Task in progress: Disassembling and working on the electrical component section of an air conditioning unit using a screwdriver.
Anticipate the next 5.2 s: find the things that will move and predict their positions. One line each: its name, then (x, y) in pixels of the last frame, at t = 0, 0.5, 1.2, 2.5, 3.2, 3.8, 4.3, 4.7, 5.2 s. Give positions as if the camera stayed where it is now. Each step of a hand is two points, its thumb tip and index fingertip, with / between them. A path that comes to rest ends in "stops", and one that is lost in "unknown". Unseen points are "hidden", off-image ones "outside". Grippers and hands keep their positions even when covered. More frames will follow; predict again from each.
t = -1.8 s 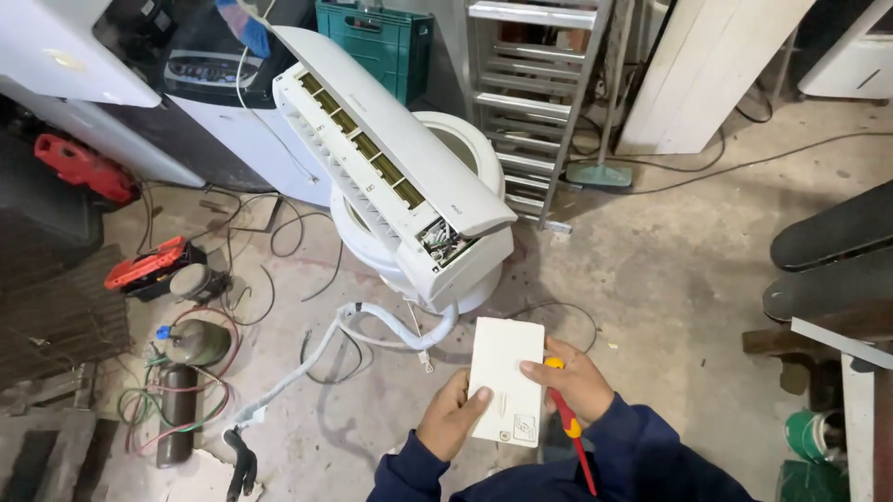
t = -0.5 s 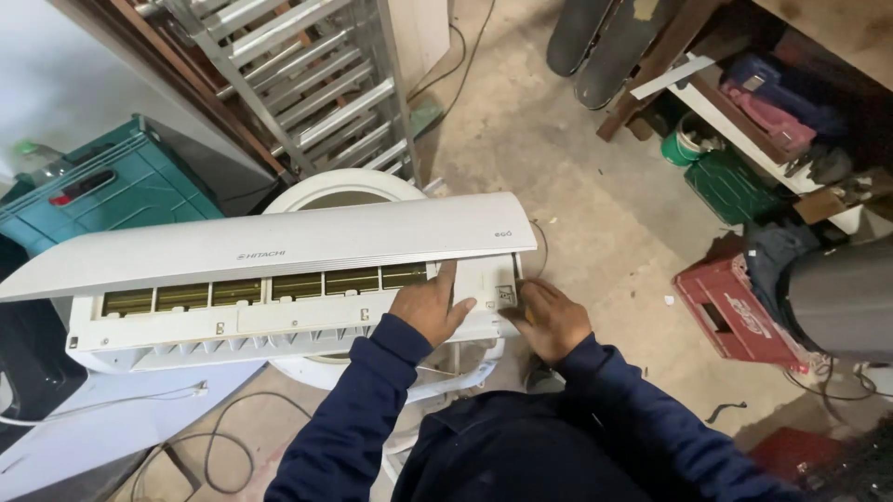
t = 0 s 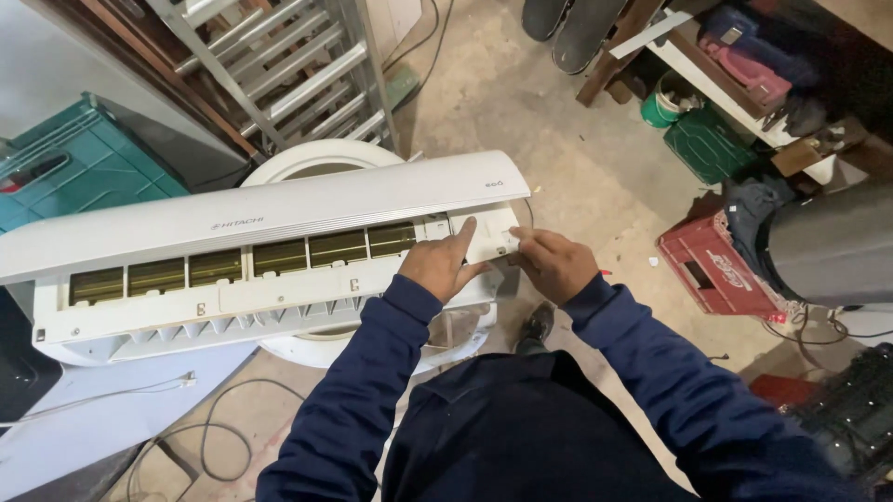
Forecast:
small white plastic terminal cover: (486, 234) (487, 234) (494, 201) (487, 219) (479, 230) (475, 227) (470, 227) (473, 210) (471, 190)
red and yellow screwdriver: hidden (530, 273) (547, 221) (544, 243) hidden hidden (505, 209) (513, 193) (521, 181)
long white Hitachi air conditioner front panel: (258, 212) (258, 212) (258, 212) (258, 212) (258, 212) (258, 212) (269, 201) (261, 196) (296, 185)
left hand: (486, 268)/(468, 217) (479, 267)/(467, 224) (473, 211)/(476, 194) (461, 221)/(460, 237) (470, 241)/(453, 212) (471, 254)/(446, 204) (469, 268)/(442, 207) (479, 248)/(457, 204) (463, 200)/(451, 188)
right hand: (515, 260)/(515, 241) (511, 267)/(523, 254) (511, 216)/(520, 188) (511, 235)/(522, 227) (501, 256)/(502, 241) (507, 252)/(510, 254) (484, 210)/(491, 200) (482, 205)/(493, 180) (487, 205)/(496, 176)

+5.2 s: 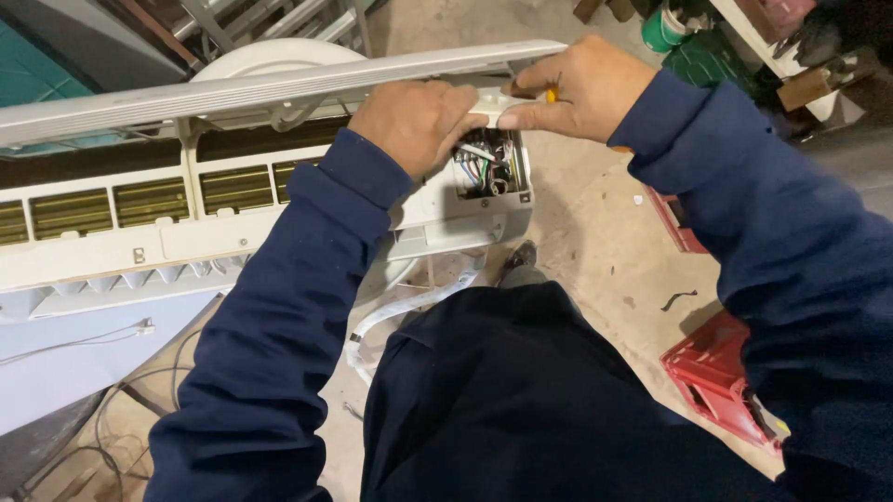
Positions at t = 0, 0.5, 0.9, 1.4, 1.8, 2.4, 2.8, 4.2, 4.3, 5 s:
small white plastic terminal cover: (487, 106) (489, 96) (495, 96) (492, 89) (491, 90) (487, 159) (487, 164) (480, 152) (483, 135) (486, 127)
long white Hitachi air conditioner front panel: (251, 89) (244, 91) (244, 87) (240, 89) (246, 88) (224, 115) stops
left hand: (479, 118)/(462, 102) (481, 102)/(451, 100) (484, 106)/(454, 106) (474, 97)/(455, 88) (474, 96)/(456, 88) (459, 188)/(459, 154) (458, 181)/(462, 149) (431, 155)/(433, 148) (440, 159)/(438, 139) (461, 171)/(443, 162)
right hand: (508, 126)/(517, 88) (514, 100)/(523, 77) (518, 108)/(525, 87) (525, 102)/(532, 92) (518, 102)/(534, 97) (507, 195)/(504, 164) (515, 194)/(518, 184) (516, 171)/(525, 160) (519, 150)/(522, 138) (521, 143)/(513, 114)

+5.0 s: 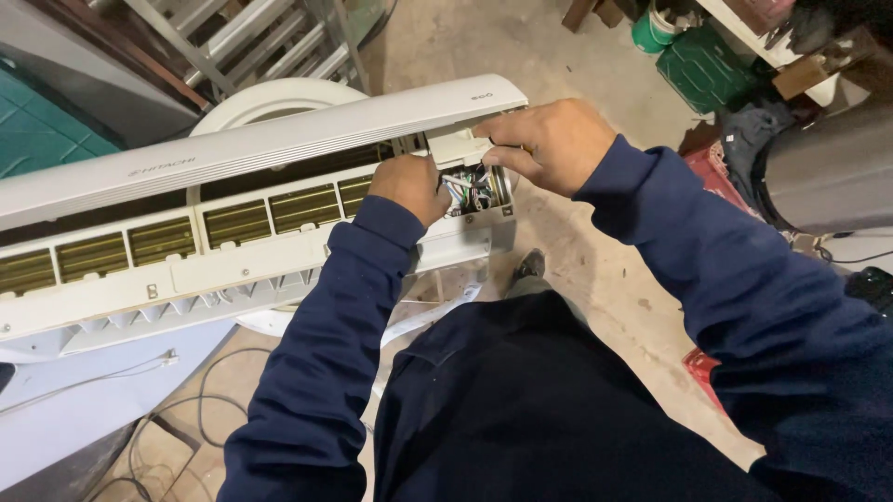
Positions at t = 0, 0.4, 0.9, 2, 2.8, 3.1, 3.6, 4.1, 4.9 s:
small white plastic terminal cover: (458, 148) (458, 150) (457, 123) (463, 114) (465, 112) (464, 109) (461, 97) stops
long white Hitachi air conditioner front panel: (223, 148) (223, 148) (197, 150) (191, 150) (200, 145) (205, 143) stops
white sheathed electrical cable: (458, 180) (449, 175) (438, 169) (423, 174) (436, 168) (437, 163) (444, 145) (445, 155) (430, 156)
left hand: (445, 189)/(428, 182) (449, 176)/(436, 177) (375, 147)/(366, 148) (361, 135)/(367, 141) (412, 142)/(405, 153) (415, 145)/(413, 155) (413, 116)/(416, 131) (454, 178)/(442, 184) (446, 197)/(439, 180)
right hand: (492, 160)/(483, 134) (490, 164)/(480, 137) (485, 127)/(499, 125) (485, 118)/(508, 105) (487, 114)/(513, 106) (488, 113)/(505, 98) (487, 103)/(507, 97) (485, 99)/(501, 83) (486, 107)/(500, 86)

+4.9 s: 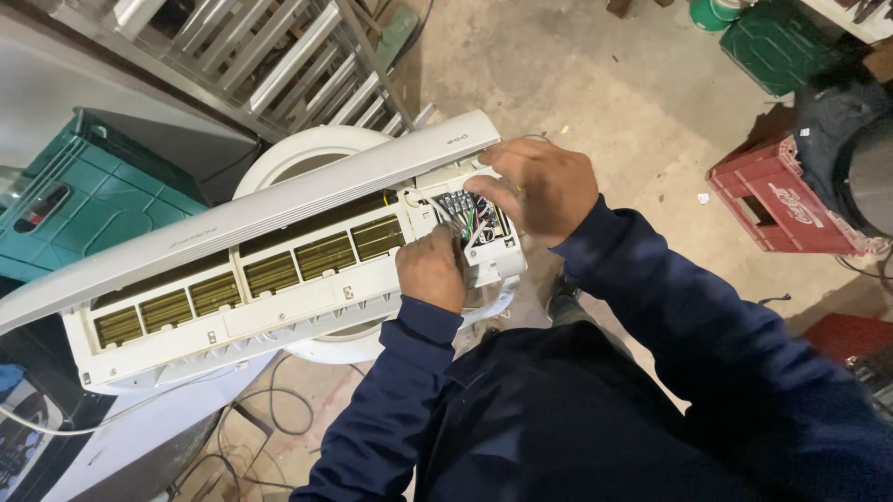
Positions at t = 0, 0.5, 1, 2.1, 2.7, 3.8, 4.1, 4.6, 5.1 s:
white sheathed electrical cable: (438, 209) (421, 202) (420, 206) (437, 210) hidden (428, 219) (423, 214) (414, 204) (422, 205)
left hand: (454, 248)/(446, 233) (441, 207)/(394, 188) (442, 212)/(398, 205) (452, 219)/(407, 166) (450, 230)/(434, 175) (417, 207)/(408, 208) (418, 205)/(404, 179) (403, 210)/(405, 199) (412, 206)/(404, 179)

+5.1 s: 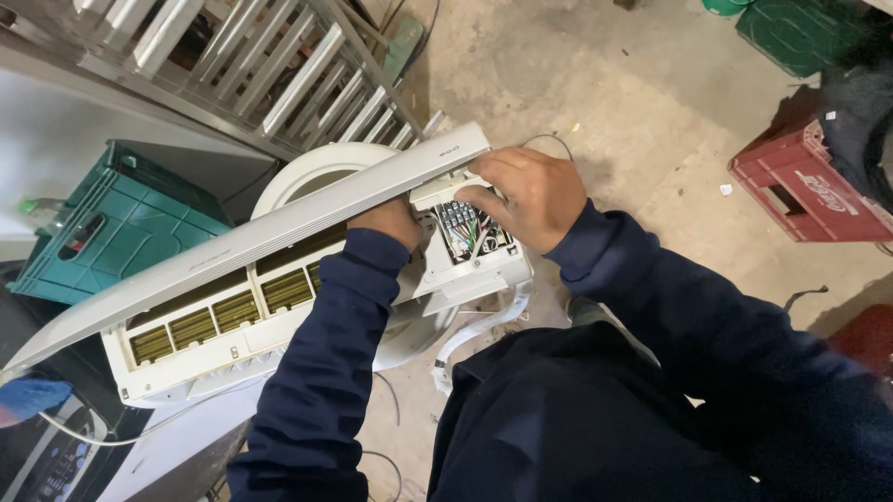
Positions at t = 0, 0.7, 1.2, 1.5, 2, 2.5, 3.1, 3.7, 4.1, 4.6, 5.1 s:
small white plastic terminal cover: (441, 191) (437, 196) (443, 204) (434, 189) (438, 187) (436, 194) (442, 204) (468, 227) (471, 228) (460, 211) (463, 212)
red and yellow screwdriver: hidden hidden hidden (503, 185) (514, 200) (510, 204) (505, 209) hidden hidden hidden hidden
long white Hitachi air conditioner front panel: (248, 243) (241, 247) (230, 258) (212, 258) (214, 257) (216, 262) (221, 263) (233, 269) stops
white sheathed electrical cable: (424, 216) (417, 217) (407, 214) (408, 210) (409, 202) (424, 205) hidden hidden hidden hidden hidden
left hand: (414, 218)/(406, 192) (412, 229)/(410, 224) (402, 212)/(395, 185) (407, 215)/(403, 203) (395, 202)/(403, 191) (406, 227)/(417, 212) (413, 236)/(419, 216) (450, 269)/(444, 229) (454, 259)/(446, 227) (431, 228)/(423, 208) (436, 230)/(426, 208)
right hand: (463, 197)/(476, 175) (460, 200)/(478, 178) (466, 212)/(477, 193) (456, 191)/(470, 170) (459, 188)/(472, 165) (451, 194)/(471, 171) (457, 210)/(473, 189) (493, 250)/(494, 235) (495, 249)/(493, 240) (502, 254)/(492, 251) (512, 258)/(508, 253)

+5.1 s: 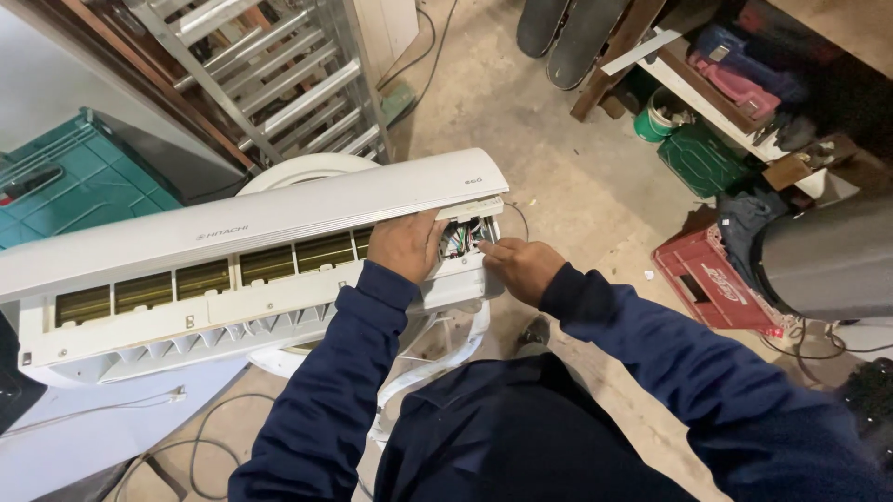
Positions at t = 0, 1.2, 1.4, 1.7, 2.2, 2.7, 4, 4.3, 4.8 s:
small white plastic terminal cover: (470, 209) (471, 210) (468, 203) (467, 208) (469, 222) (472, 220) (471, 237) (471, 235) (473, 212)
red and yellow screwdriver: hidden hidden hidden hidden hidden (535, 319) (521, 289) (530, 281) (552, 273)
left hand: (444, 221)/(438, 201) (447, 219)/(438, 199) (444, 218)/(438, 195) (445, 220)/(439, 195) (447, 243)/(439, 211) (448, 241)/(442, 215) (445, 284)/(443, 233) (441, 275)/(442, 232) (456, 233)/(445, 214)
right hand: (498, 267)/(494, 263) (471, 277)/(477, 260) (471, 276)/(479, 257) (471, 279)/(475, 258) (473, 277)/(482, 263) (497, 267)/(482, 252) (485, 231)/(507, 224) (478, 232)/(510, 211) (507, 212)/(515, 200)

